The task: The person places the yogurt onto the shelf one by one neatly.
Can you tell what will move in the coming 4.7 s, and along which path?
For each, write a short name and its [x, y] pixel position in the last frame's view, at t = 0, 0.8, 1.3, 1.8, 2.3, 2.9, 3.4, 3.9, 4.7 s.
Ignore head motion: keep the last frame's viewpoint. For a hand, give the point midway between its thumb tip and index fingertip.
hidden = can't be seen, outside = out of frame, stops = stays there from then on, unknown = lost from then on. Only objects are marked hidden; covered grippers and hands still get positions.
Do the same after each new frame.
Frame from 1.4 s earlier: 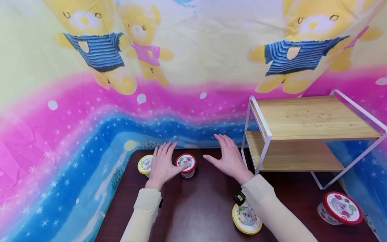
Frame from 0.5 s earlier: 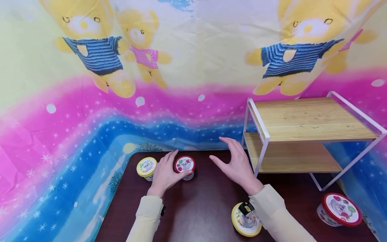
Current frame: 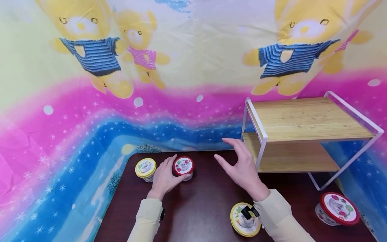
right hand: [221, 149] [237, 145] [262, 137] [294, 130] [323, 129] [358, 129] outside outside [375, 139]

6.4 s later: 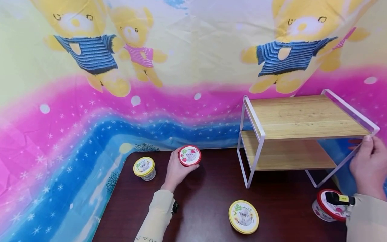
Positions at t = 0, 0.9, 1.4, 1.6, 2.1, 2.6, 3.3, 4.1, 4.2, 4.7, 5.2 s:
red-lidded strawberry yogurt cup: [189, 158] [193, 158] [195, 158] [196, 158] [199, 158] [201, 159] [204, 159] [211, 159] [212, 160] [216, 161] [220, 162]
left hand: [191, 156] [195, 156] [196, 155] [198, 156] [201, 156] [203, 157] [206, 156] [214, 156] [215, 157] [218, 157] [223, 158]

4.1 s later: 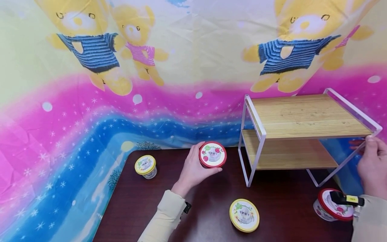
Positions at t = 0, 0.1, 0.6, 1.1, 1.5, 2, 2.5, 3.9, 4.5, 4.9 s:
red-lidded strawberry yogurt cup: [212, 158] [213, 159] [217, 159] [221, 160] [223, 160] [228, 161] [233, 162] [259, 171] [271, 173] [278, 170]
left hand: [215, 155] [216, 155] [219, 156] [224, 157] [225, 156] [230, 157] [235, 159] [264, 169] [274, 171] [281, 166]

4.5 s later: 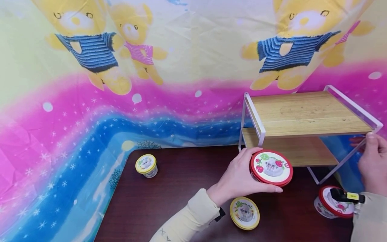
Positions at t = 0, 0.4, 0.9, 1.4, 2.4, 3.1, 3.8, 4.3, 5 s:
red-lidded strawberry yogurt cup: [270, 171] [278, 168] [289, 168] [294, 163] [294, 142] [290, 135] [289, 127] [290, 118] [292, 115]
left hand: [274, 169] [280, 164] [292, 164] [297, 158] [295, 136] [292, 130] [291, 122] [292, 112] [295, 106]

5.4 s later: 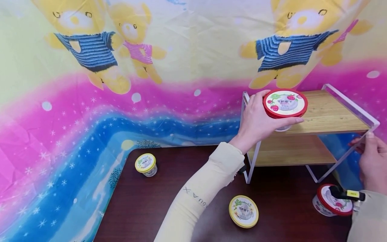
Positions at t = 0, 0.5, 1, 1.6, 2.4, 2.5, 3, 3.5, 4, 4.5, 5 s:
left hand: [287, 102] [285, 100] [288, 99] [287, 98] [284, 95] [283, 95] [277, 97] [271, 100] [262, 104] [248, 109] [235, 114]

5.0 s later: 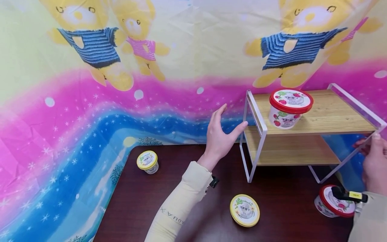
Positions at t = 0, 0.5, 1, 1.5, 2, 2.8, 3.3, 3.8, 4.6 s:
left hand: [238, 113] [224, 120] [212, 122] [204, 124] [195, 126] [181, 131] [173, 134] [166, 136] [150, 139]

